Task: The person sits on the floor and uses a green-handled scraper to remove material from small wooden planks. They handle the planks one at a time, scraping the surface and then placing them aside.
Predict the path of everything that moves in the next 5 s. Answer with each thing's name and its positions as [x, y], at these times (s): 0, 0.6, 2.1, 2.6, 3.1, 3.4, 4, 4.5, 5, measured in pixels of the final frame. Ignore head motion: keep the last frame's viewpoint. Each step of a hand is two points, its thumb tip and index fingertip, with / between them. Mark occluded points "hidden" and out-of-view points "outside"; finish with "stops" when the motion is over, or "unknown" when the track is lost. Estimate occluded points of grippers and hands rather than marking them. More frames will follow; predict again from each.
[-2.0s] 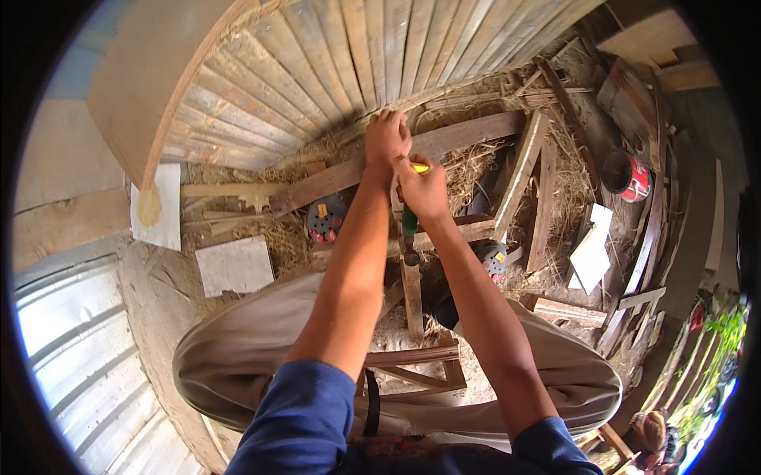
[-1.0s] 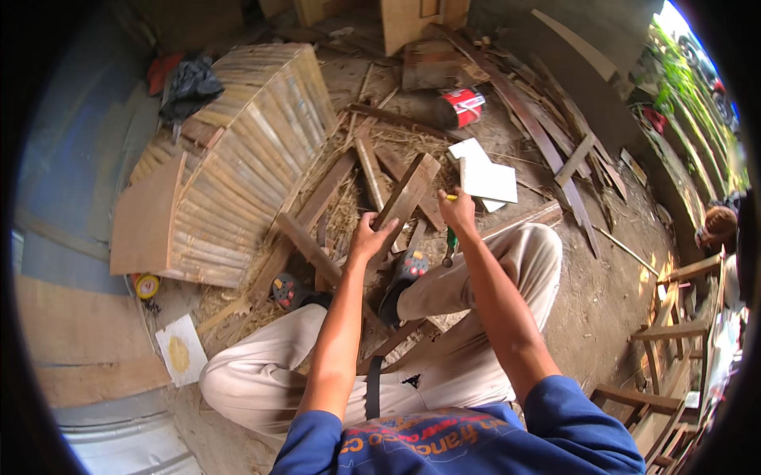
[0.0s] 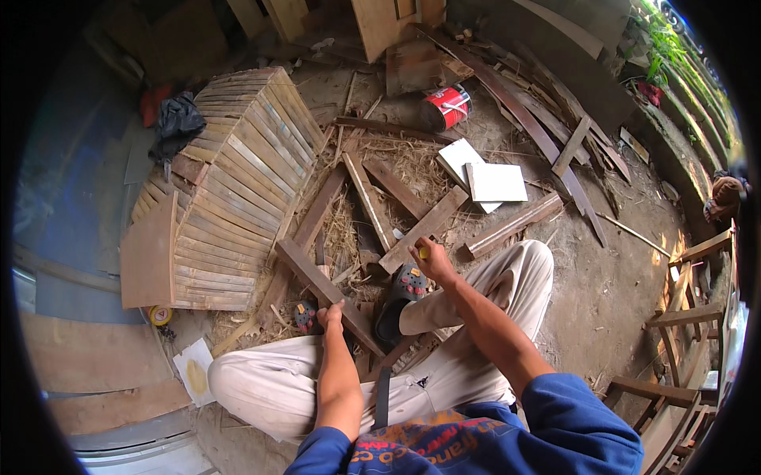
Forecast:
green-handled claw hammer: [424, 253] [451, 231] hidden [434, 279] [440, 246] [424, 223] [365, 267] [356, 303] [367, 296]
long thick wooden beam: [310, 222] [310, 222] [308, 237] [300, 240] [290, 208] [266, 178] [205, 193] [224, 250] [248, 250]
medium-length dark wooden plank: [327, 294] [372, 196] [464, 190] stops
left hand: [343, 302]/[334, 305] [381, 208]/[373, 209] [299, 283]/[278, 275] [290, 273]/[274, 271] [278, 263]/[280, 267] [259, 241]/[286, 232] [198, 270]/[269, 237] [217, 277]/[266, 253] [256, 267]/[269, 256]
right hand: [410, 249]/[418, 248] [438, 222]/[445, 224] [415, 264]/[421, 261] [431, 276]/[432, 273] [429, 249]/[436, 256] [416, 225]/[419, 238] [353, 281]/[354, 268] [347, 317]/[342, 299] [374, 312]/[340, 291]

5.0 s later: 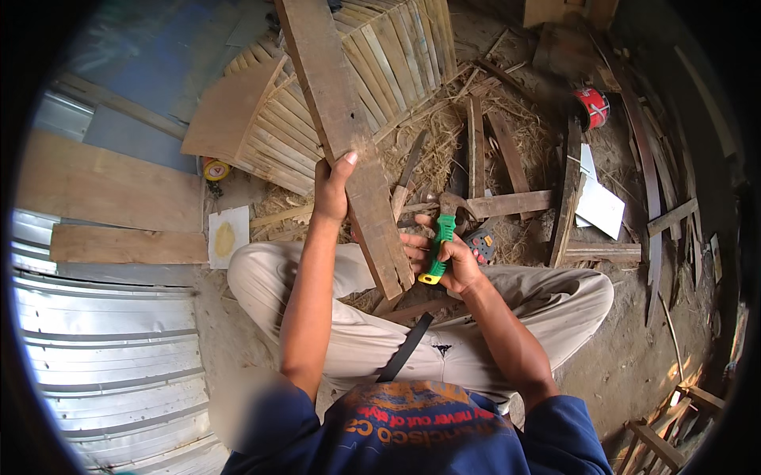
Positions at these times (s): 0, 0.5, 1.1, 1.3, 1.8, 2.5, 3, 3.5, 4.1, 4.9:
green-handled claw hammer: [442, 239] [448, 237] [456, 229] [440, 239] [464, 234] [441, 220] [423, 220] [440, 229] [459, 231] [439, 233]
long thick wooden beam: [345, 137] [390, 114] [371, 96] [372, 106] [350, 123] [330, 140] [329, 132] [348, 110] [429, 81] [373, 112]
left hand: [347, 156]/[363, 152] [425, 169]/[421, 169] [273, 44]/[336, 39] [344, 17]/[342, 36] [340, 86]/[322, 90] [293, 96]/[296, 94] [304, 100]/[317, 99] [372, 105]/[337, 90] [461, 105]/[411, 83] [403, 119]/[367, 93]
right hand: [441, 258]/[417, 220] [429, 245]/[441, 210] [429, 248]/[448, 209] [420, 258]/[436, 219] [453, 241]/[465, 231] [430, 233]/[444, 224] [411, 223]/[417, 215] [433, 238]/[441, 227] [437, 239]/[439, 235] [429, 239]/[431, 235]

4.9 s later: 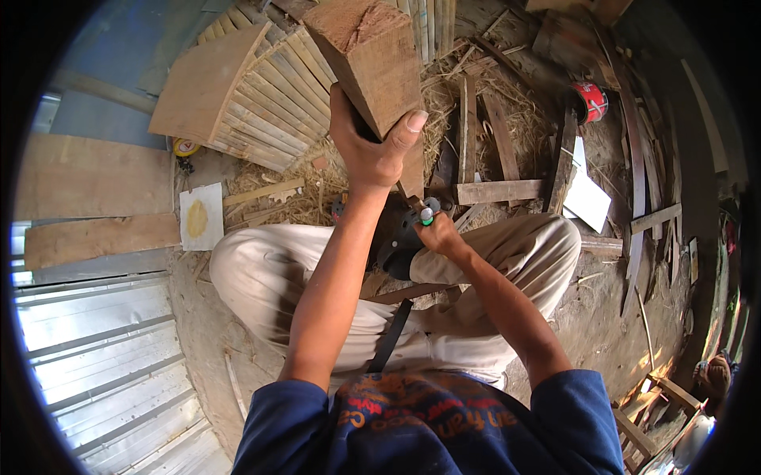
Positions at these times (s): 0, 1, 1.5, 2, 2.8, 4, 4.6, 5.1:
green-handled claw hammer: [426, 217] [424, 216] [421, 215] [432, 235] [466, 288] [499, 157] [434, 261] [463, 92]
long thick wooden beam: [386, 101] [355, 88] [374, 105] [519, 188] [397, 162] [377, 171] [297, 125] [318, 152]
left hand: [426, 117]/[376, 76] [257, 20]/[336, 10] outside [516, 87]/[536, 131] outside/[392, 26] [354, 88]/[390, 58] [203, 42]/[251, 14] [242, 66]/[278, 40]
right hand: [416, 223]/[418, 218] [422, 192]/[410, 226] [424, 195]/[421, 223] [433, 209]/[421, 231] [456, 257]/[464, 286] [500, 84]/[499, 196] [440, 158]/[430, 254] [482, 68]/[461, 93]

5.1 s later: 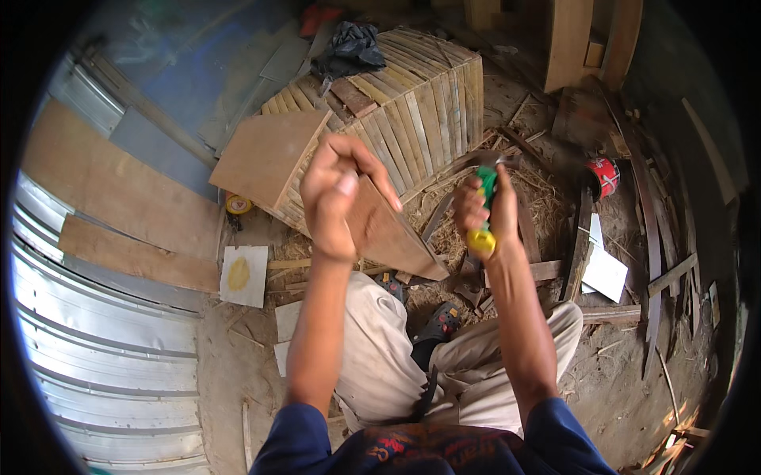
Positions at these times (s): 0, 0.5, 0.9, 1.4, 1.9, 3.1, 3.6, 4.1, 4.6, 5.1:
green-handled claw hammer: [484, 192] [478, 256] [457, 275] [494, 285] [538, 284] [508, 294] stops
long thick wooden beam: [386, 235] [353, 211] [341, 220] [353, 227] [366, 231] [414, 210] [404, 201] [393, 204] [387, 197] [381, 198]
short thick wooden plank: [537, 272] [537, 272] [537, 272] [537, 272] [537, 272] [544, 285] [554, 219] [525, 225] [521, 223] [526, 227]
left hand: [343, 168]/[362, 151] [260, 148]/[289, 141] [223, 178]/[246, 165] [229, 192]/[242, 176] [250, 199]/[251, 181] [352, 138]/[319, 125] [357, 142]/[315, 125] [328, 151]/[292, 137] [325, 148]/[285, 134] [316, 148]/[285, 135]
right hand: [501, 168]/[484, 192] [484, 230]/[469, 257] [444, 285]/[455, 275] [485, 290]/[495, 287] [532, 286]/[537, 288] [552, 295]/[535, 283] [548, 252]/[560, 233] [527, 263]/[547, 243] [520, 262]/[539, 246] [523, 263]/[543, 248]

